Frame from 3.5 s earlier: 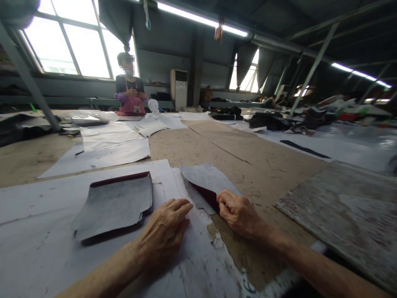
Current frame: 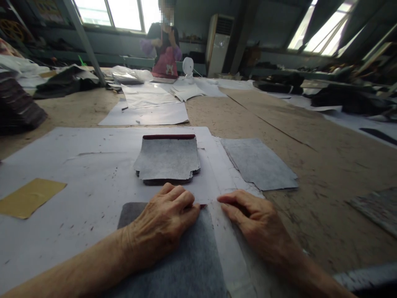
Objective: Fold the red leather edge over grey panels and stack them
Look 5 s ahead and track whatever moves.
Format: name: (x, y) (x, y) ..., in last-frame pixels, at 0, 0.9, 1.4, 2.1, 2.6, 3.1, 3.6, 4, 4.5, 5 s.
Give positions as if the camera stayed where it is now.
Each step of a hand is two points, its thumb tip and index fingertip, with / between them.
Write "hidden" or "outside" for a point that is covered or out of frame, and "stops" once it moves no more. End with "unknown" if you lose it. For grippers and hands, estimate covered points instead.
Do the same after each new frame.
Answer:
grey panel with red leather backing: (174, 257) (168, 255) (167, 253) (158, 252) (152, 257) (148, 256) (150, 246) stops
left hand: (189, 211)/(202, 211) (169, 212)/(183, 208) (171, 212)/(183, 209) (146, 207)/(167, 207) (148, 214)/(164, 214) (123, 210)/(142, 215) (121, 214)/(132, 222) (113, 244)/(135, 234) (108, 254)/(130, 233) (109, 252)/(131, 232)
right hand: (224, 203)/(216, 203) (215, 222)/(198, 211) (225, 204)/(208, 209) (196, 218)/(180, 212) (177, 217)/(169, 207) (174, 218)/(156, 206) (146, 223)/(140, 224) (149, 217)/(132, 209) (150, 214)/(127, 208) (151, 213)/(121, 210)

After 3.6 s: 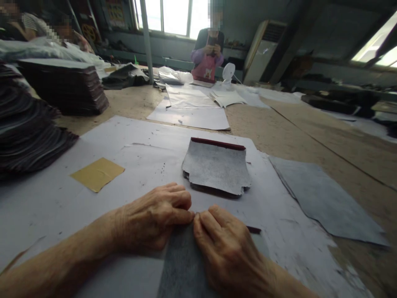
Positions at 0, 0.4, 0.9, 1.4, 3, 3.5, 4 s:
grey panel with red leather backing: (208, 263) (209, 264) (209, 263) (210, 265) hidden hidden (198, 221)
left hand: (175, 216)/(184, 227) (175, 248)/(193, 244) (169, 258)/(187, 240) (169, 254)/(187, 239) unknown
right hand: (204, 236)/(192, 232) (203, 228)/(185, 213) (203, 225)/(180, 210) (204, 223)/(176, 212) unknown

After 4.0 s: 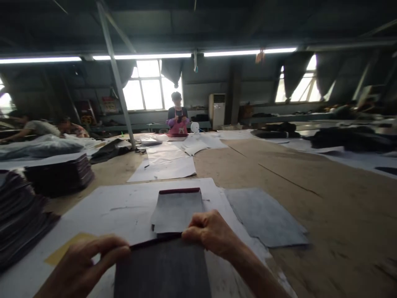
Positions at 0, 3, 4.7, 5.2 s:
grey panel with red leather backing: (163, 272) (177, 210) stops
grey panel with red leather backing: (265, 215) (279, 240) outside outside
left hand: (127, 257)/(123, 258) (266, 257)/(264, 245) (188, 282)/(190, 266) (189, 283)/(193, 268)
right hand: (186, 234)/(190, 238) (283, 236)/(278, 239) unknown

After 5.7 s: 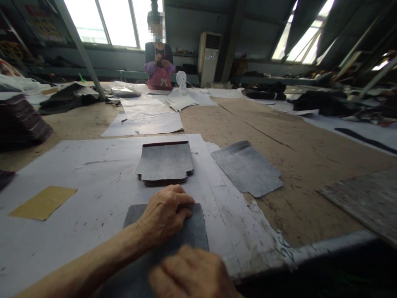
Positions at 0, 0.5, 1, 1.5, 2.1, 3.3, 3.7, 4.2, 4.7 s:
grey panel with red leather backing: (163, 247) (168, 252) (168, 253) (163, 254) (160, 255) (149, 249) (149, 247) (148, 242) (148, 242)
left hand: (188, 210)/(196, 206) (186, 214)/(199, 213) (192, 220)/(197, 217) (162, 211)/(179, 209) (167, 217)/(177, 214) (144, 214)/(160, 212) (128, 214)/(145, 209) (130, 215)/(141, 219) (113, 246)/(135, 227)

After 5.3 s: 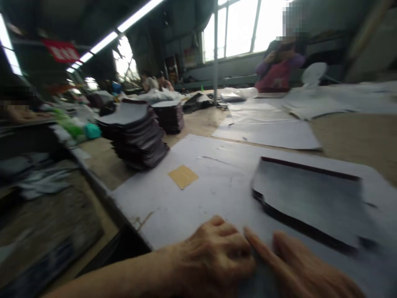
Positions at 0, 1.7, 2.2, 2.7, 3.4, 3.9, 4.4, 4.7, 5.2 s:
grey panel with red leather backing: (270, 283) hidden hidden outside outside (316, 205) (309, 197) (310, 195) (308, 197)

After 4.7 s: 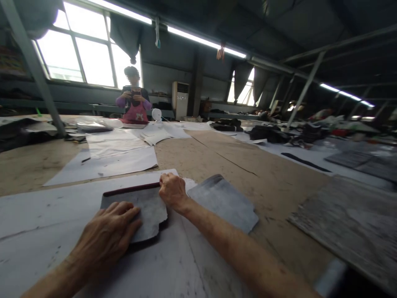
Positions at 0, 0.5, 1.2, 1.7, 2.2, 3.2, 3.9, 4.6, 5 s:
grey panel with red leather backing: (225, 203) (225, 203) (226, 199) (240, 192) (302, 197) outside outside outside outside
left hand: (136, 216)/(138, 210) (145, 223)/(147, 213) (215, 225)/(218, 219) (218, 227)/(211, 218) (219, 222)/(211, 207) (152, 292)/(169, 268) (158, 297)/(179, 288) outside/(176, 289) outside/(158, 292)
right hand: (158, 183)/(162, 179) (220, 237)/(222, 235) (219, 209)/(224, 218) (247, 174)/(244, 175) (293, 172)/(288, 178) unknown

